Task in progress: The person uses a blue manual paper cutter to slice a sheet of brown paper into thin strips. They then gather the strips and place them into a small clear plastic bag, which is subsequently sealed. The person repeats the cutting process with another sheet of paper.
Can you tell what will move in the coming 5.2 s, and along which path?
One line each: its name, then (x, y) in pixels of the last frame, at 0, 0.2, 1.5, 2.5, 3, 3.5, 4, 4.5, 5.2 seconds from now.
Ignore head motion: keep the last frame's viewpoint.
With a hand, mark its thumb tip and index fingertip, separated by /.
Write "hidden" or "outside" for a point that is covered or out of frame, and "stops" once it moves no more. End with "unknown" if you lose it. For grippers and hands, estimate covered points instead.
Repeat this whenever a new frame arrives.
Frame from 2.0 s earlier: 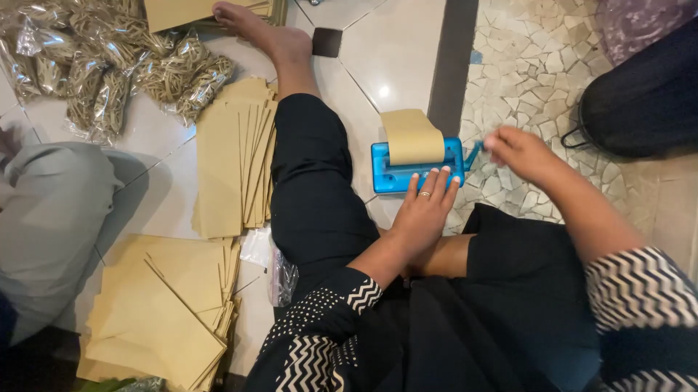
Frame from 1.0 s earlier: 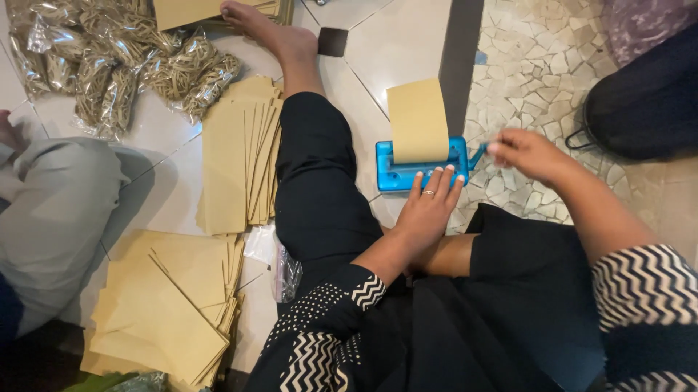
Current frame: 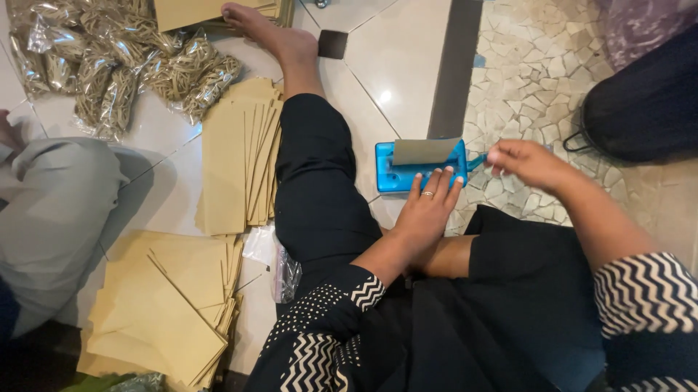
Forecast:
blue hand-crank paper cutter top: (421, 166) (420, 164) (420, 166) (421, 166) (422, 165) (420, 166) (415, 167) (417, 163) (437, 141)
left hand: (443, 205)/(461, 180) (443, 203)/(460, 179) (443, 205)/(460, 179) (442, 207)/(461, 181) (443, 207)/(461, 181) (443, 211)/(460, 185) (400, 208)/(367, 171) (392, 199)/(375, 167) (444, 176)/(405, 142)
right hand: (491, 156)/(486, 161) (478, 129)/(481, 130) (462, 175)/(466, 177) (462, 174)/(464, 169) (494, 162)/(490, 170) (470, 138)/(481, 138) (419, 198)/(398, 144) (423, 191)/(408, 134) (436, 158)/(423, 113)

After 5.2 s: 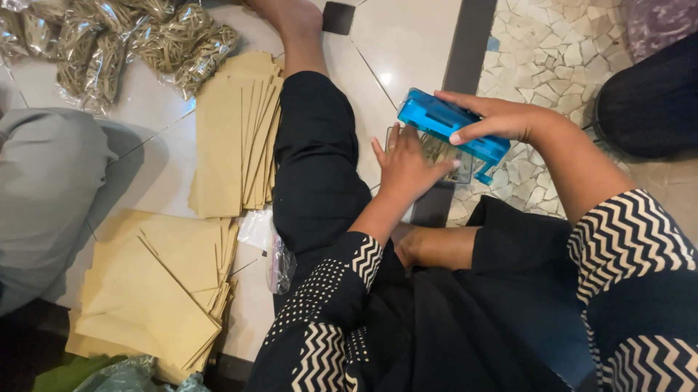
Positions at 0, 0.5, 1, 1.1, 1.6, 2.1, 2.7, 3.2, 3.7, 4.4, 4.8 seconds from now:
blue hand-crank paper cutter top: (452, 126) (452, 120) (489, 99) (502, 94) (505, 125) (502, 133) stops
bunch of brown paper strips: (438, 154) (416, 159) (429, 154) (428, 153) (425, 162) (431, 152) (423, 156) stops
left hand: (455, 164)/(414, 126) (459, 154)/(446, 139) (442, 164)/(445, 142) (435, 165)/(443, 157) (432, 164)/(428, 165) (465, 173)/(448, 149) (393, 170)/(405, 125) (268, 275)/(249, 246) (261, 268)/(265, 265) (270, 262)/(271, 253) (280, 261)/(272, 254)
right hand: (449, 144)/(436, 95) (452, 136)/(437, 88) (498, 105)/(479, 70) (508, 100)/(486, 68) (491, 143)/(521, 97) (486, 154)/(514, 106) (454, 160)/(445, 144) (458, 175)/(455, 159) (455, 178)/(449, 163) stops

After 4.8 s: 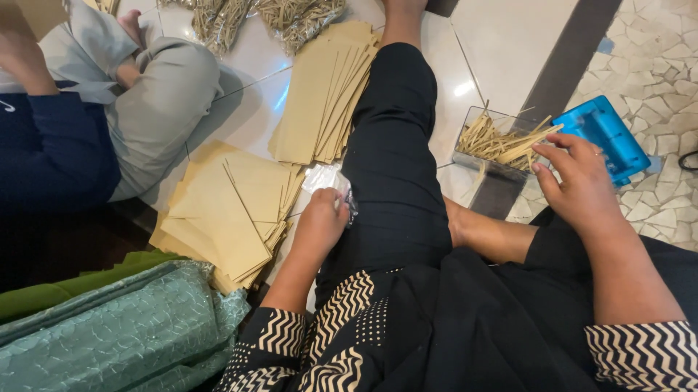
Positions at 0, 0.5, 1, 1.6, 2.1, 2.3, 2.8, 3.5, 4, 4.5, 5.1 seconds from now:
bunch of brown paper strips: (502, 144) (502, 144) (502, 144) (502, 144) (502, 144) (502, 144) (502, 144) (502, 144) (482, 134) (479, 134) (497, 136)
small clear plastic bag: (327, 185) (334, 176) (360, 186) (547, 187) (530, 193) (530, 188) (510, 222) (413, 164) (395, 173) (406, 148) (467, 79)
left hand: (344, 205)/(338, 199) (328, 173)/(325, 177) (375, 185)/(374, 188) (467, 208)/(510, 177) (517, 192)/(517, 190) (516, 195)/(511, 196) (503, 233)/(504, 217) (420, 171)/(421, 172) (404, 168)/(405, 169) (411, 156)/(411, 156) (450, 93)/(454, 82)
right hand: (537, 166)/(536, 147) (520, 170)/(522, 151) (451, 197)/(443, 178) (550, 207)/(551, 206) (605, 193)/(624, 169) (660, 209)/(658, 181) (542, 224)/(545, 200) (528, 170)/(547, 171) (455, 159)/(478, 130) (457, 151)/(463, 140) (516, 136)/(518, 133)

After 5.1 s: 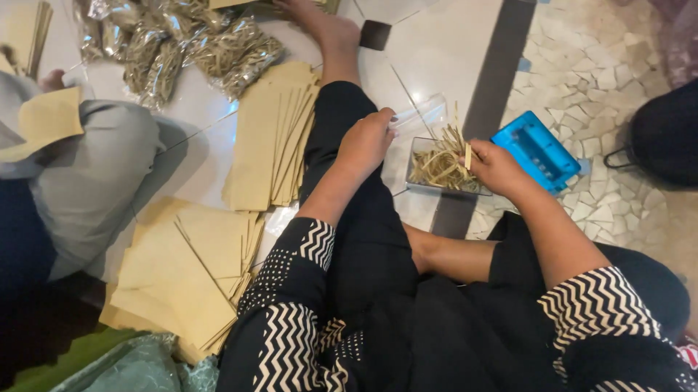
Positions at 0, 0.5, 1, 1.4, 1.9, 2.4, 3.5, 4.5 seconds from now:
small clear plastic bag: (406, 118) (372, 145) (419, 155) (384, 147) (404, 158) (378, 146) (414, 157) (397, 165)
left hand: (393, 132)/(395, 122) (393, 138)/(400, 131) (422, 163)/(441, 142) (427, 157)/(439, 151) (440, 162)/(441, 156) (420, 143)/(419, 139) (435, 167)/(437, 149) (450, 163)/(448, 150)

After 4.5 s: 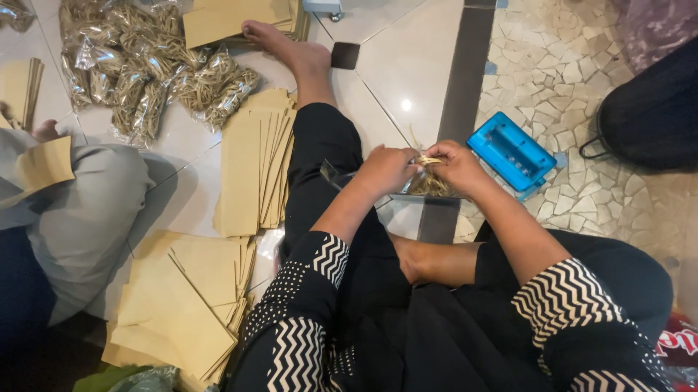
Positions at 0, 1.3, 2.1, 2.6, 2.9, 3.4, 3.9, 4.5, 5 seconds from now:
bunch of brown paper strips: (429, 170) (427, 172) (429, 167) (426, 171) (416, 163) (424, 164) (424, 168) (427, 171) (420, 159)
small clear plastic bag: (371, 176) (372, 174) (392, 178) (382, 181) (397, 178) stops
left hand: (419, 169)/(418, 157) (417, 173)/(420, 153) (421, 179)/(423, 154) (425, 178)/(425, 158) (421, 170)/(420, 151) (429, 180)/(428, 156) (415, 167)/(414, 149) (424, 179)/(428, 154) (423, 164)/(421, 141)
right hand: (428, 169)/(424, 154) (436, 172)/(430, 147) (434, 168)/(433, 154) (432, 165)/(433, 135) (422, 174)/(419, 165) (431, 165)/(437, 150) (427, 194)/(434, 144) (430, 178)/(415, 165) (423, 185)/(433, 160)

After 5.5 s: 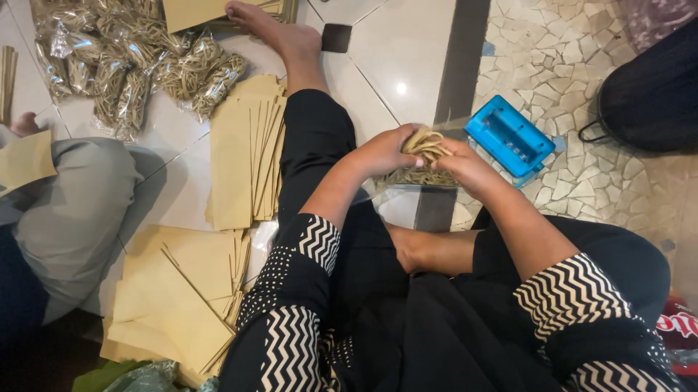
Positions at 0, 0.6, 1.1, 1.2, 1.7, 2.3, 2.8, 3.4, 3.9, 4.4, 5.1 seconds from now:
bunch of brown paper strips: (424, 149) (429, 151) (426, 158) (424, 154) (427, 154) (424, 149) (424, 159) (408, 141) (421, 155) (433, 148) (433, 144)
small clear plastic bag: (397, 171) (399, 170) (399, 176) (398, 172) (396, 172) (398, 174) (398, 178) (379, 159) (385, 160) (391, 171) (388, 174)
left hand: (431, 167)/(426, 132) (422, 162)/(433, 132) (429, 163)/(440, 136) (427, 162)/(436, 134) (419, 161)/(431, 135) (426, 165)/(433, 133) (422, 178)/(424, 136) (401, 159)/(406, 125) (405, 158)/(409, 122) (425, 167)/(429, 127) (426, 168)/(434, 126)
right hand: (435, 167)/(421, 146) (439, 147)/(445, 132) (416, 158)/(410, 155) (438, 146)/(431, 136) (436, 171)/(443, 170) (424, 148)/(416, 151) (417, 150)/(409, 163) (405, 179)/(415, 166) (444, 166)/(440, 160) (439, 141)/(435, 135) (435, 146)/(437, 137)

